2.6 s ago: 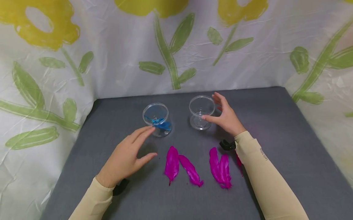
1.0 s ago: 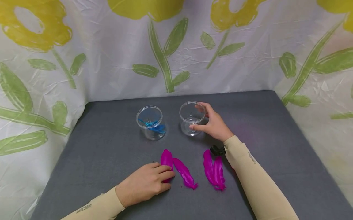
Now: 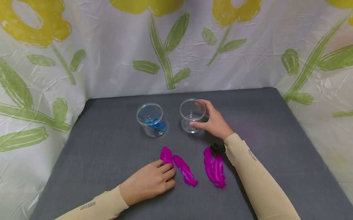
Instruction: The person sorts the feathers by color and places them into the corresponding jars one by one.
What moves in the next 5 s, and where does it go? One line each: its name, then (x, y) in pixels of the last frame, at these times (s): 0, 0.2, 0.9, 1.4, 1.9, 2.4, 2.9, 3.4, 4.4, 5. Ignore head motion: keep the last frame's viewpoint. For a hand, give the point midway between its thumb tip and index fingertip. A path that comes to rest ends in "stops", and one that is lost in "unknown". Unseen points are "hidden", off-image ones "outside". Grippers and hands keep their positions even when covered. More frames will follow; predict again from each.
broad magenta feather: (167, 157) (167, 157) (165, 144) (174, 126) (190, 109) (193, 109) (195, 110) (195, 111) (194, 115) (194, 115)
left hand: (165, 179) (165, 179) (161, 162) (167, 131) (178, 109) (181, 109) (185, 110) (187, 110) (195, 125) (226, 170)

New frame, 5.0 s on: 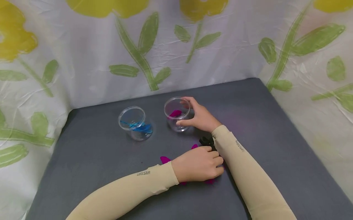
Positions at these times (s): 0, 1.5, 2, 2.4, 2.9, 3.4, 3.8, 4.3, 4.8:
deep pink feather: hidden (222, 160) (212, 159) (194, 147) (170, 111) (172, 111) (176, 116) (175, 125) (175, 125)
left hand: (211, 166) (217, 173) (210, 178) (191, 157) (160, 111) (165, 108) (170, 112) (166, 121) (173, 153)

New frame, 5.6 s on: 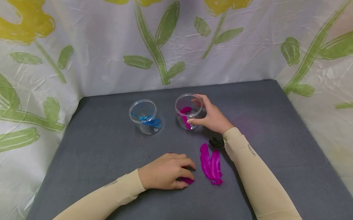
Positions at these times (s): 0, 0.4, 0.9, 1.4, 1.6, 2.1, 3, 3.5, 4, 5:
slender magenta feather: (185, 178) (182, 169) (181, 161) (190, 168) (185, 143) (182, 107) (189, 102) (190, 104) (191, 118) (191, 118)
left hand: (187, 182) (188, 183) (189, 182) (191, 170) (189, 148) (175, 101) (183, 93) (186, 95) (186, 96) (204, 153)

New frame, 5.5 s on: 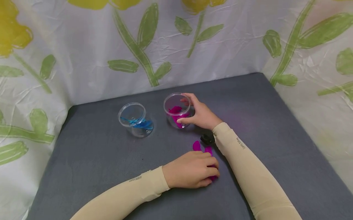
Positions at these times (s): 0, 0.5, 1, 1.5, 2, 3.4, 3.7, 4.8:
fluffy magenta feather: (210, 158) (210, 158) (210, 152) (211, 152) (196, 147) (174, 108) (175, 107) (179, 112)
left hand: (210, 177) (212, 179) (208, 175) (210, 176) (199, 165) (173, 100) (175, 99) (178, 103)

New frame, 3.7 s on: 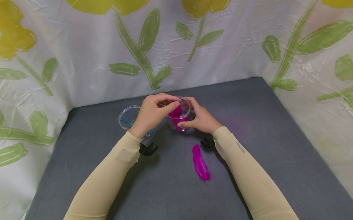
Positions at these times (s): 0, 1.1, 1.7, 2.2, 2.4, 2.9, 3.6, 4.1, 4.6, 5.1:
curved magenta feather: (200, 163) (200, 163) (200, 163) (200, 163) (200, 163) (200, 163) (199, 154) (200, 153) (198, 152) (187, 145)
fluffy magenta feather: (175, 111) (179, 115) (178, 118) stops
left hand: (176, 102) (178, 107) (182, 123) (197, 162) (200, 170) (203, 173) (202, 175) (201, 174) (201, 175) (199, 167)

